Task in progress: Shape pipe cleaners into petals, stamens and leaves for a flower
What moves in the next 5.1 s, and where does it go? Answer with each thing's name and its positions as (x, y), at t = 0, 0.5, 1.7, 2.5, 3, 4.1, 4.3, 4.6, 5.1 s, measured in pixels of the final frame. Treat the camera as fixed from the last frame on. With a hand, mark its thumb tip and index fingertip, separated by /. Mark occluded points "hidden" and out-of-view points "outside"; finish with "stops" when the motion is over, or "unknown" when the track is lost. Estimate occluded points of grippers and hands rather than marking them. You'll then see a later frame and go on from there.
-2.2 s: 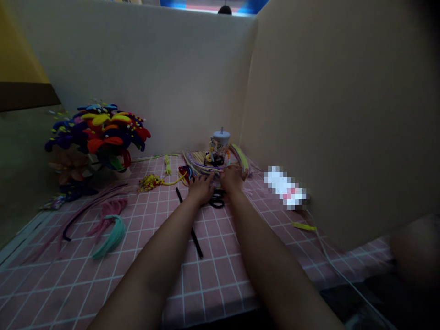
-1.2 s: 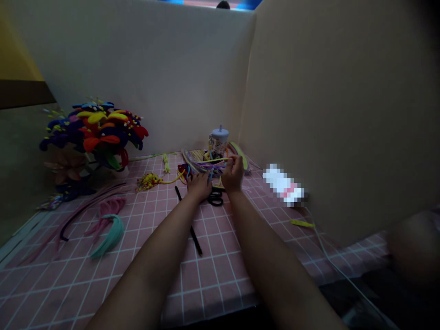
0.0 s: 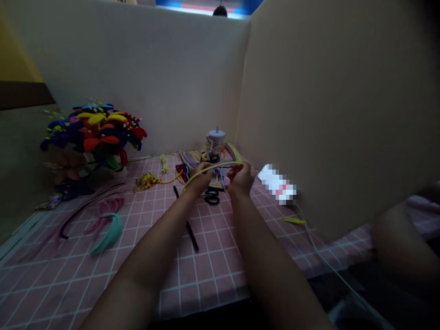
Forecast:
long pale yellow pipe cleaner: (213, 166) (200, 166) (168, 205) (168, 194) (175, 195) (186, 190) (188, 191) (190, 192) (191, 189)
left hand: (210, 172)/(212, 166) (185, 181)/(178, 164) (168, 193)/(174, 190) (170, 191)/(170, 193) (177, 196)/(177, 203) (177, 209)/(185, 204) (180, 211)/(182, 210) (180, 212)/(180, 214) (181, 210)/(180, 205)
right hand: (244, 162)/(243, 162) (228, 160)/(227, 162) (171, 217)/(169, 221) (168, 197)/(171, 202) (176, 186)/(172, 188) (198, 170)/(192, 172) (199, 169)/(193, 172) (200, 168)/(195, 173) (203, 166)/(198, 170)

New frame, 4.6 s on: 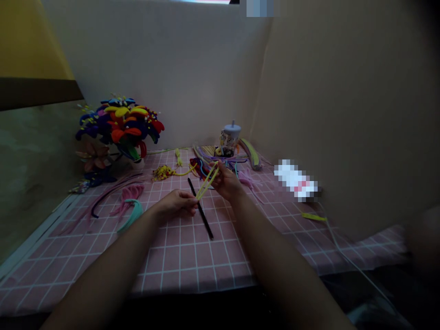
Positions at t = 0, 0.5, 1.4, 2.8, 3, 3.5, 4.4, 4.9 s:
long pale yellow pipe cleaner: (207, 183) (209, 181) (206, 174) (210, 185) (210, 188) (209, 190) (198, 183) (195, 187)
left hand: (198, 202)/(197, 204) (198, 200)/(197, 196) (191, 186)/(188, 184) (198, 207)/(200, 202) (199, 211)/(202, 207) (202, 217)/(204, 216) (197, 187)/(197, 195) (197, 187)/(198, 195)
right hand: (218, 161)/(212, 165) (221, 159)/(216, 163) (224, 159)/(218, 161) (221, 162)/(219, 164) (219, 163)/(219, 167) (216, 165)/(216, 169) (203, 171)/(203, 177) (196, 178)/(197, 182)

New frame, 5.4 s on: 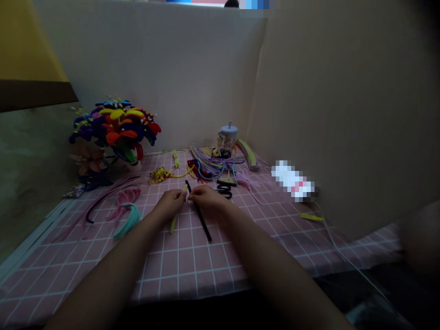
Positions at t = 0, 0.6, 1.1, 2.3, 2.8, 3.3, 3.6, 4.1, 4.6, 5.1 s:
long pale yellow pipe cleaner: (175, 214) (167, 207) hidden (151, 201) stops
short golden yellow pipe cleaner: hidden hidden hidden hidden (185, 169) (190, 167) (200, 169) (193, 188) (193, 186) (197, 185)
left hand: (187, 192)/(186, 201) (172, 193)/(170, 192) (159, 192)/(162, 187) unknown
right hand: (189, 197)/(190, 200) (208, 187)/(209, 187) (220, 191)/(217, 187) (203, 189)/(203, 189) (203, 188)/(202, 189) (200, 188)/(201, 191) (202, 173)/(201, 175) (193, 184)/(193, 187) (194, 186)/(194, 187) (191, 189)/(190, 189)

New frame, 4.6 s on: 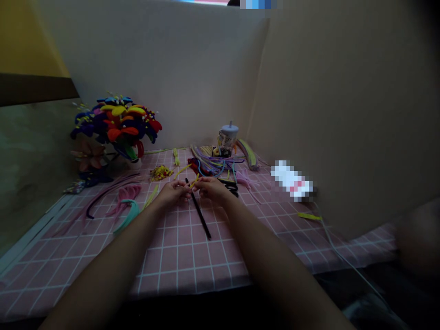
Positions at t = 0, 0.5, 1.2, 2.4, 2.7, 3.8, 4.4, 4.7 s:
short golden yellow pipe cleaner: (193, 183) (197, 183) (182, 183) (182, 186) (185, 189) (186, 193) stops
left hand: (191, 188)/(186, 186) (194, 186)/(188, 187) (182, 184)/(176, 184) (184, 186)/(178, 188) (184, 186)/(179, 190) (189, 183)/(190, 191) (185, 183)/(182, 186) (181, 182)/(184, 187)
right hand: (194, 184)/(194, 185) (192, 187)/(190, 187) (191, 192)/(190, 195) (207, 187)/(206, 187) (209, 181)/(208, 182) (199, 172)/(198, 177) (206, 167)/(203, 171) (204, 170)/(201, 173)

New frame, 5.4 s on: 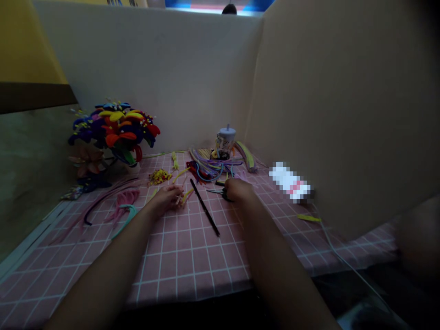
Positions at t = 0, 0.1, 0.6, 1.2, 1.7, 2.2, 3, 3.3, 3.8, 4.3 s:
black-handled scissors: (223, 193) (223, 194) (224, 198) (201, 193) (196, 193) (196, 193) (191, 195) (200, 190) stops
left hand: (184, 190)/(181, 190) (183, 189)/(180, 190) (181, 185)/(176, 189) (184, 185)/(179, 188) (183, 184)/(181, 184) (186, 189)/(183, 189) (183, 190)/(179, 190) (174, 187)/(173, 186) (176, 183)/(176, 184) (170, 175)/(175, 177)
right hand: (227, 194)/(226, 191) (227, 195)/(226, 191) (230, 201)/(223, 194) (193, 197)/(193, 192) (189, 201)/(190, 198) (190, 205)/(192, 201) (185, 204)/(188, 199) (191, 196)/(195, 194) stops

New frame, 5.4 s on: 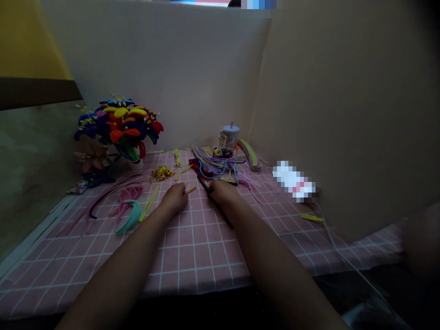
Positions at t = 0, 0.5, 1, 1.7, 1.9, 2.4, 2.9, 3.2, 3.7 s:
short golden yellow pipe cleaner: (190, 191) (178, 187) (185, 179) (185, 183) (185, 184) hidden hidden hidden hidden
thin black stick: (214, 201) (204, 181) stops
black-handled scissors: (208, 188) (213, 184) (206, 189) (205, 195) (203, 198) stops
left hand: (185, 193)/(186, 194) (178, 187)/(176, 186) (189, 176)/(191, 178) (183, 181)/(183, 180) (183, 181)/(183, 180) (184, 184)/(181, 186) (184, 185)/(181, 186) stops
right hand: (212, 195)/(211, 193) (209, 188)/(211, 186) (197, 199)/(202, 196) (200, 206)/(203, 199) (201, 207)/(204, 200) (203, 204)/(203, 198) stops

